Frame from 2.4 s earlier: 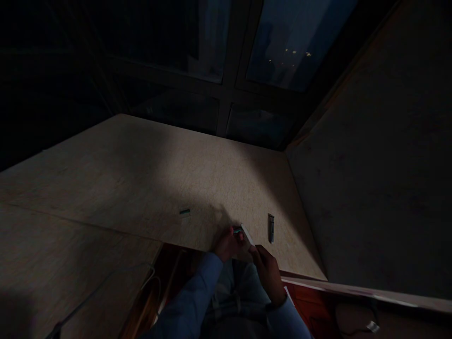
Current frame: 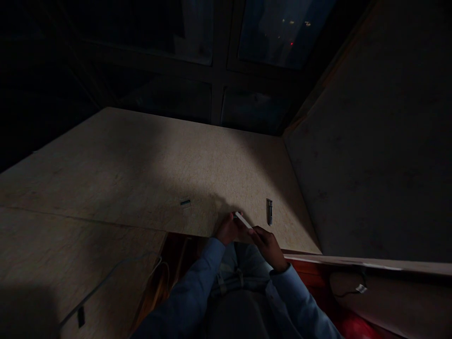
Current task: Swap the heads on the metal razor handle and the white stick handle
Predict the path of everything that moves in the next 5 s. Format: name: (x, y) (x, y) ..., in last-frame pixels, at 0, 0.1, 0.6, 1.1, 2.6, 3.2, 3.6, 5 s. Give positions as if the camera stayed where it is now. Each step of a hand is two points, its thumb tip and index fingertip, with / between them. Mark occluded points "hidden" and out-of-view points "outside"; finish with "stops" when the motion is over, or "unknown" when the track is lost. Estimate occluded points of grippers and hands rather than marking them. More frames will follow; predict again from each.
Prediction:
white toothbrush-like stick: (246, 223) (244, 223) (245, 222) (246, 220) (259, 214) (258, 216) (255, 219) (237, 221)
dark razor cartridge: (235, 215) (237, 215) (238, 213) (236, 213) (246, 219) (244, 223) (242, 224) (232, 213)
right hand: (250, 229)/(246, 236) (250, 229)/(246, 235) (249, 228)/(245, 235) (249, 227)/(245, 233) (244, 222)/(243, 217) (244, 227)/(243, 222) (244, 230)/(242, 225) (243, 227)/(238, 237)

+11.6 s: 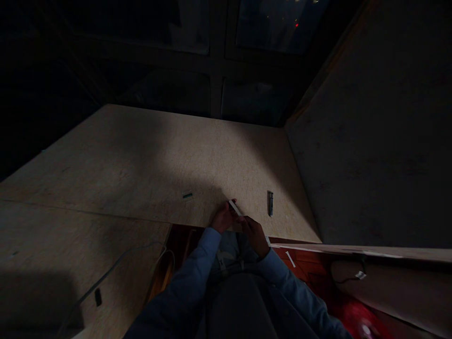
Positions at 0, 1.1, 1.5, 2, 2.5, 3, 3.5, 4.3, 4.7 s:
white toothbrush-like stick: (237, 211) (239, 212) (242, 214) (259, 210) (278, 212) (291, 206) (307, 207) (309, 214) (302, 210)
dark razor cartridge: (233, 201) (233, 202) (231, 203) (231, 202) (232, 203) (236, 203) (285, 205) (291, 209) (291, 209)
left hand: (229, 201)/(233, 201) (229, 203)/(233, 200) (229, 201)/(233, 201) (229, 201)/(233, 201) (232, 204)/(233, 200) (237, 204)/(236, 202) (294, 210)/(293, 202) (292, 209)/(291, 200) (275, 210)/(272, 201)
right hand: (241, 218)/(235, 222) (242, 219)/(236, 224) (246, 220)/(241, 225) (260, 216)/(254, 220) (279, 220)/(270, 222) (287, 214)/(279, 215) (301, 214)/(290, 212) (304, 222)/(300, 217) (301, 219)/(299, 220)

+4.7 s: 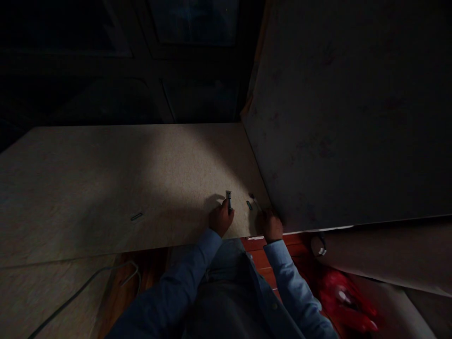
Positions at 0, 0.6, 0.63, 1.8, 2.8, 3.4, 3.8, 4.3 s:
green-striped razor cartridge: (136, 217) (136, 217) (136, 217) (136, 217) (159, 222) (181, 222) (198, 222) (212, 244)
clear plastic cartridge case: (137, 219) (137, 219) (137, 219) (137, 219) (160, 224) (179, 224) (192, 224) (231, 199)
left hand: (234, 211)/(231, 202) (233, 217)/(231, 206) (232, 218)/(230, 207) (192, 226)/(196, 224) (163, 227)/(156, 212) (188, 234)/(187, 219) (196, 228)/(193, 213) (234, 206)/(234, 192)
right hand: (262, 213)/(262, 214) (262, 212)/(263, 210) (262, 212)/(263, 210) (233, 213)/(233, 215) (182, 230)/(179, 228) (185, 232)/(185, 232) (197, 226)/(197, 225) (211, 246)/(212, 246)

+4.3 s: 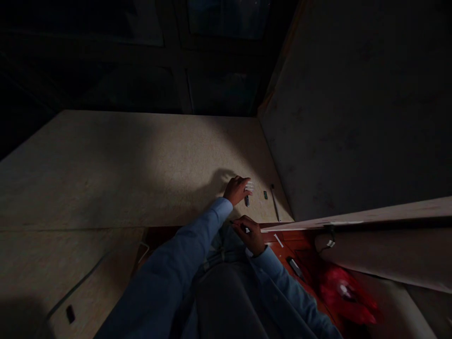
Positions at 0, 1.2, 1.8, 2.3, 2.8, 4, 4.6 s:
metal razor handle: (246, 199) (244, 192) (231, 197) (219, 198) (218, 200) stops
green-striped razor cartridge: (234, 223) (267, 201) (262, 198) (234, 191) (228, 192) (222, 195) (225, 198)
clear plastic cartridge case: (249, 186) (259, 189) stops
left hand: (251, 193)/(251, 180) (248, 191)/(245, 189) (233, 193)/(233, 195) (218, 189)/(225, 195) (221, 194)/(225, 200) (225, 200)/(228, 197) (224, 202)/(229, 202)
right hand: (233, 225)/(232, 226) (266, 205)/(265, 206) (260, 202)/(260, 202) (235, 196)/(233, 193) (227, 195)/(225, 195) (224, 201)/(225, 194) (225, 206)/(225, 200)

